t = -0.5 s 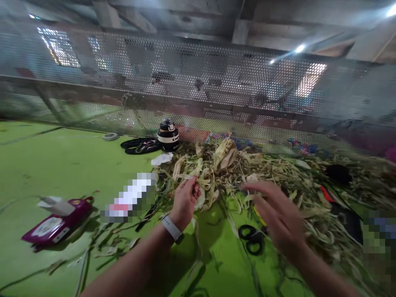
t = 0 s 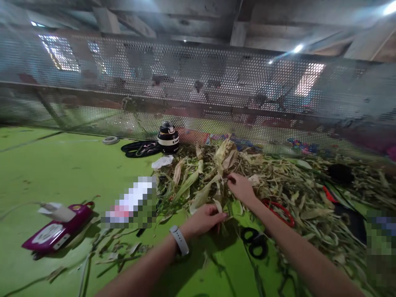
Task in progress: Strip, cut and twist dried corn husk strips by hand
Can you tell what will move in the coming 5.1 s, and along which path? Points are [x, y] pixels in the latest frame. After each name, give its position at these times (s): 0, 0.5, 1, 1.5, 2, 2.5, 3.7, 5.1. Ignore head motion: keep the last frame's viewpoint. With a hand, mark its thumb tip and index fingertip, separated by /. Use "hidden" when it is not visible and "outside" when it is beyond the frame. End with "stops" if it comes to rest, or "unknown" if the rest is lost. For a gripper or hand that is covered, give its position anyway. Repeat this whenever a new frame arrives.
broad pale green corn husk: [189, 182] [189, 182] [189, 182] [189, 182] [189, 182] [189, 182] [198, 177] [206, 181]
curled green husk strip: [225, 180] [238, 191] [237, 195] [235, 201] [245, 207] [260, 209] hidden hidden
left hand: [230, 215]/[223, 224] [222, 206]/[219, 210] [222, 203]/[221, 188] [228, 208]/[229, 201] [235, 222]/[236, 215] [210, 189]/[210, 192] [197, 190]/[197, 183] [196, 182]/[199, 182]
right hand: [230, 182]/[225, 181] [261, 182]/[255, 176] [256, 194]/[247, 188] [248, 194]/[248, 193] [264, 182]/[264, 183] [273, 178]/[274, 179] [205, 189]/[200, 185] [204, 181]/[196, 179]

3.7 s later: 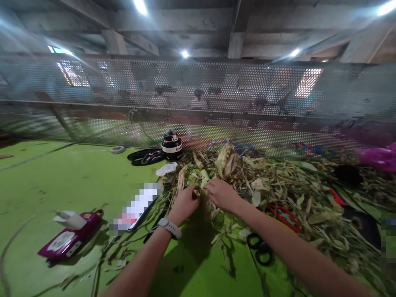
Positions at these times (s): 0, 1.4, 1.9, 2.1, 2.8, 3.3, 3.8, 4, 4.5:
broad pale green corn husk: [202, 183] [210, 186] [197, 210] [197, 206] [221, 198] [238, 216] [243, 204] [242, 204] [250, 212]
left hand: [201, 196]/[201, 188] [200, 188]/[203, 188] [205, 192]/[208, 197] [203, 191]/[207, 197] [211, 201]/[213, 198] [223, 225]/[221, 221] [241, 221]/[231, 225] [238, 221]/[229, 227] outside
right hand: [209, 195]/[204, 190] [207, 186]/[200, 185] [208, 200]/[201, 198] [216, 188]/[213, 193] [231, 176]/[230, 190] [247, 182]/[254, 199] [240, 167]/[246, 178] [238, 166]/[244, 178] unknown

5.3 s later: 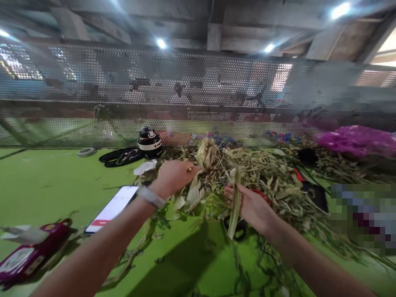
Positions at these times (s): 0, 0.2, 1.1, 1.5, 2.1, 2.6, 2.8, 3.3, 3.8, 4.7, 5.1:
black-handled scissors: [238, 229] [238, 229] [238, 229] [238, 229] [238, 229] [238, 229] [238, 229] [238, 229] [238, 229] [238, 229] [246, 235]
broad pale green corn husk: [235, 206] [228, 201] [214, 221] [213, 221] [214, 223] [236, 230] [239, 217] [244, 194] [221, 207] [180, 198] [179, 198]
narrow pale green husk strip: hidden hidden hidden hidden hidden [202, 219] [202, 218] [199, 206] [163, 214] stops
left hand: [206, 167]/[198, 177] [227, 208]/[221, 215] [216, 218]/[210, 217] [214, 212]/[206, 225] [212, 218]/[209, 224] [203, 207]/[201, 213] [203, 204]/[201, 211] [202, 199]/[197, 198] [213, 218]/[212, 217] [196, 196]/[194, 192] [194, 195]/[192, 192]
right hand: [236, 186]/[229, 186] [229, 186]/[222, 185] [214, 204]/[223, 214] [214, 207]/[223, 215] [215, 221]/[219, 226] [241, 217]/[246, 227] unknown

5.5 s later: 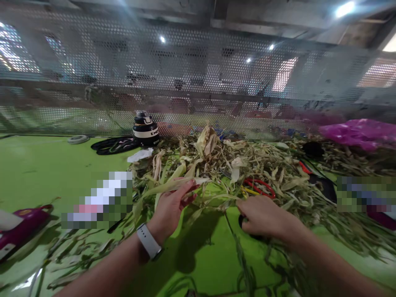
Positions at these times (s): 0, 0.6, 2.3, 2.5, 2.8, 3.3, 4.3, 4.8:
black-handled scissors: [245, 224] [257, 242] [199, 209] [202, 209] [207, 209] [215, 205] [222, 199] [219, 201]
broad pale green corn husk: [175, 185] [176, 185] hidden hidden [175, 195] [188, 190] [189, 191] [190, 177]
right hand: [249, 221]/[245, 217] [282, 250]/[278, 246] [204, 213]/[211, 220] [207, 212]/[215, 219] [208, 214]/[220, 218] [216, 206]/[224, 215] [225, 198]/[225, 209] [216, 210]/[225, 211]

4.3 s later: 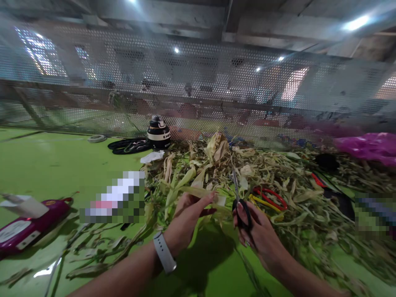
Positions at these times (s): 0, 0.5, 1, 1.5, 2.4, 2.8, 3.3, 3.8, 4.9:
black-handled scissors: [239, 205] [235, 207] [244, 212] [244, 210] [247, 206] [255, 193] [257, 192] hidden [257, 192]
broad pale green corn husk: [201, 195] [201, 181] [210, 184] [215, 193] [214, 191] [216, 207] [213, 207] [225, 213] [224, 223]
left hand: [215, 195]/[214, 195] [209, 187]/[215, 195] [211, 191]/[216, 206] [219, 198]/[221, 216] [217, 197]/[221, 213] [212, 192]/[220, 204] [223, 202]/[225, 208] [229, 218]/[220, 229] [232, 230]/[221, 236]
right hand: [237, 204]/[236, 217] [228, 216]/[236, 218] [236, 221]/[245, 219] [238, 217]/[247, 218] [240, 212]/[251, 212] [249, 196]/[257, 200] [260, 198]/[264, 201] [228, 201]/[236, 210] [231, 205]/[237, 211]

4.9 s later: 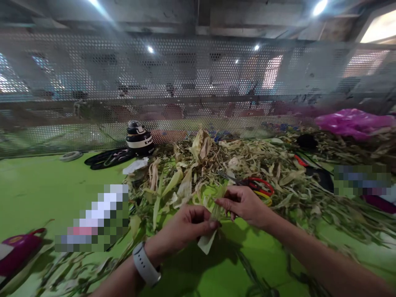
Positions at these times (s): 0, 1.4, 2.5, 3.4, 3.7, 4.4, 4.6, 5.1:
broad pale green corn husk: [213, 221] [204, 190] [203, 193] [205, 190] [206, 187] [205, 195] [204, 193] [207, 195]
left hand: [220, 227]/[212, 234] [210, 200]/[207, 211] [214, 209]/[213, 201] [211, 204]/[208, 207] [210, 202]/[206, 207] [213, 208]/[206, 209] [213, 208]/[206, 209] [212, 209]/[211, 210]
right hand: [217, 202]/[225, 205] [215, 217]/[212, 217] [217, 204]/[219, 202] [216, 207]/[217, 213] stops

